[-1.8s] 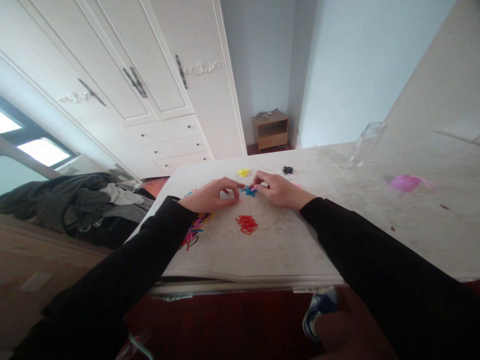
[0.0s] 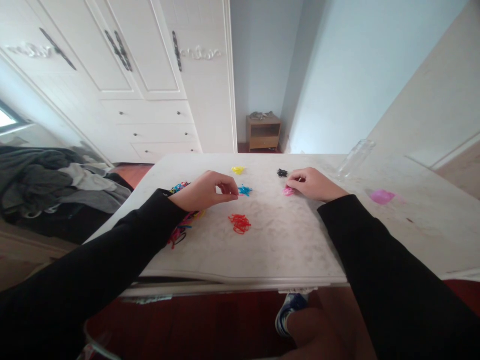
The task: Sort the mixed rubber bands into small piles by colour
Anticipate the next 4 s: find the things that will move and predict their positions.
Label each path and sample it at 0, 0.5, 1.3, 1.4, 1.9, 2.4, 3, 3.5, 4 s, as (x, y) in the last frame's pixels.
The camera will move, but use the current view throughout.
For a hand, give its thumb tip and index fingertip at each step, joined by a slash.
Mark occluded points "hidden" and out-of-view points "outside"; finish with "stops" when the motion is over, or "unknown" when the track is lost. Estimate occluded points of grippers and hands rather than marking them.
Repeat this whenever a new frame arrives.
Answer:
pink rubber band: (239, 197) (243, 198) (290, 188) (289, 190) hidden hidden hidden hidden hidden
left hand: (238, 198)/(236, 199) (240, 199)/(238, 200) (233, 183)/(228, 187) (231, 183)/(227, 186) (210, 195)/(215, 194) (207, 194)/(217, 189) (212, 190)/(216, 182) (220, 189)/(217, 181) (230, 189)/(225, 182)
right hand: (289, 183)/(289, 190) (250, 199)/(248, 198) (294, 186)/(293, 186) (293, 186)/(291, 185) (297, 181)/(293, 183) (298, 182)/(294, 184) (298, 182)/(295, 184) (298, 181)/(295, 183) (243, 186)/(245, 186)

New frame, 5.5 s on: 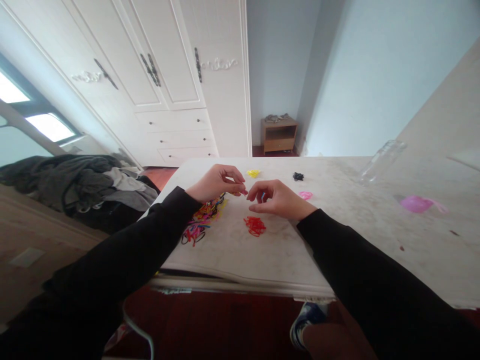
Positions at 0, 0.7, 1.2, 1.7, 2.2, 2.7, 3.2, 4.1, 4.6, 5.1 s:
pink rubber band: (246, 193) (268, 191) (315, 188) (313, 187) (307, 191) hidden hidden hidden hidden hidden
yellow rubber band: hidden hidden hidden hidden hidden hidden hidden (230, 180) (235, 177) (241, 175)
left hand: (249, 191)/(241, 184) (252, 190)/(241, 185) (252, 189)/(241, 185) (252, 190)/(243, 186) (253, 192)/(244, 188) (253, 184)/(246, 182) (248, 181)/(240, 158) (239, 167)/(229, 169) (241, 169)/(234, 168) (240, 174)/(231, 166)
right hand: (250, 210)/(250, 204) (267, 188)/(273, 193) (311, 181)/(316, 191) (310, 180)/(316, 190) (306, 178)/(308, 193) (286, 179)/(291, 186) (240, 186)/(242, 183) (245, 166)/(249, 174) (236, 178)/(239, 184) (242, 175)/(244, 181)

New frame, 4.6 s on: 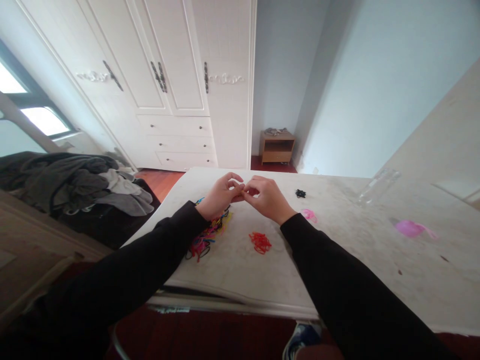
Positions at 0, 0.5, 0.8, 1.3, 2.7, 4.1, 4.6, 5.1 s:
yellow rubber band: (243, 192) (248, 190) (253, 188) (260, 187) hidden hidden hidden hidden
left hand: (250, 185)/(242, 183) (248, 190)/(239, 181) (244, 184)/(234, 178) (248, 189)/(238, 182) (252, 193)/(241, 184) (256, 205)/(253, 201) (228, 206)/(234, 200) (227, 207)/(234, 202)
right hand: (243, 193)/(245, 199) (249, 191)/(251, 196) (257, 187)/(257, 191) (266, 185)/(263, 187) (259, 195)/(254, 192) (267, 191)/(269, 196) (267, 191)/(267, 196) (267, 194)/(265, 198)

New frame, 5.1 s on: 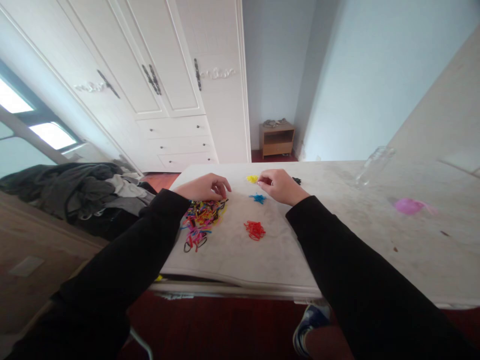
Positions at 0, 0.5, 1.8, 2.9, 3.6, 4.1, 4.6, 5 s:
black rubber band: hidden hidden (229, 196) (258, 177) (296, 180) hidden hidden hidden
left hand: (223, 199)/(230, 194) (228, 202)/(233, 197) (233, 198)/(233, 190) (243, 184)/(236, 178) (244, 184)/(240, 179) (244, 186)/(244, 179) (246, 187)/(244, 180) (243, 184)/(238, 177)
right hand: (260, 183)/(260, 188) (259, 184)/(259, 189) (256, 188)/(255, 192) (261, 178)/(263, 185) (300, 177)/(304, 183) (256, 183)/(258, 184) (256, 186)/(254, 189) (259, 179)/(257, 181)

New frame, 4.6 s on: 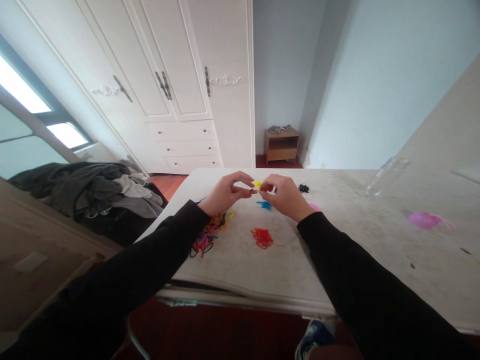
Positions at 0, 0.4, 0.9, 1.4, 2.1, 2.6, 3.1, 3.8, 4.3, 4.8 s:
black rubber band: (253, 192) (248, 190) (249, 192) (303, 177) hidden hidden hidden hidden hidden hidden
yellow rubber band: hidden hidden hidden hidden hidden hidden hidden (244, 193) (260, 184) (260, 183)
left hand: (254, 193)/(252, 185) (251, 189)/(246, 182) (252, 192)/(247, 185) (252, 189)/(250, 187) (237, 186)/(238, 188) (225, 203)/(228, 200) (228, 200)/(225, 197) (245, 194)/(243, 192) (259, 184)/(257, 184) (259, 183)/(261, 182)
right hand: (263, 192)/(262, 195) (266, 185)/(264, 187) (253, 193)/(251, 194) (307, 182)/(303, 179) (309, 185)/(305, 183) (309, 184)/(305, 185) (306, 183)/(306, 186) (289, 191)/(286, 193) stops

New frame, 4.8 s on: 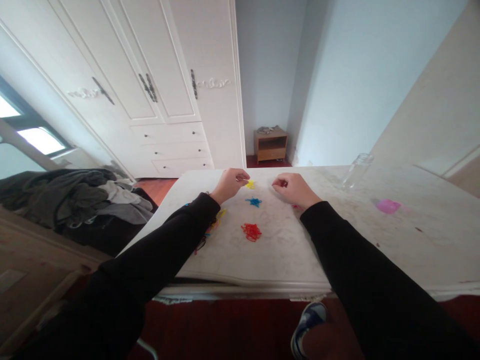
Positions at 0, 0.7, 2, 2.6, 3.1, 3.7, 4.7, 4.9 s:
red rubber band: hidden hidden (251, 183) (258, 192) (250, 225) hidden hidden hidden
left hand: (248, 182)/(249, 181) (252, 182)/(246, 180) (254, 179)/(247, 176) (262, 192)/(258, 186) (235, 194)/(231, 195) (214, 203)/(215, 201) (245, 192)/(245, 184) (251, 192)/(249, 184)
right hand: (276, 187)/(275, 190) (275, 188)/(272, 191) (271, 189)/(268, 192) (259, 195)/(258, 196) (256, 227)/(252, 225) (254, 215)/(254, 213) (255, 206)/(257, 207) (254, 206)/(253, 204)

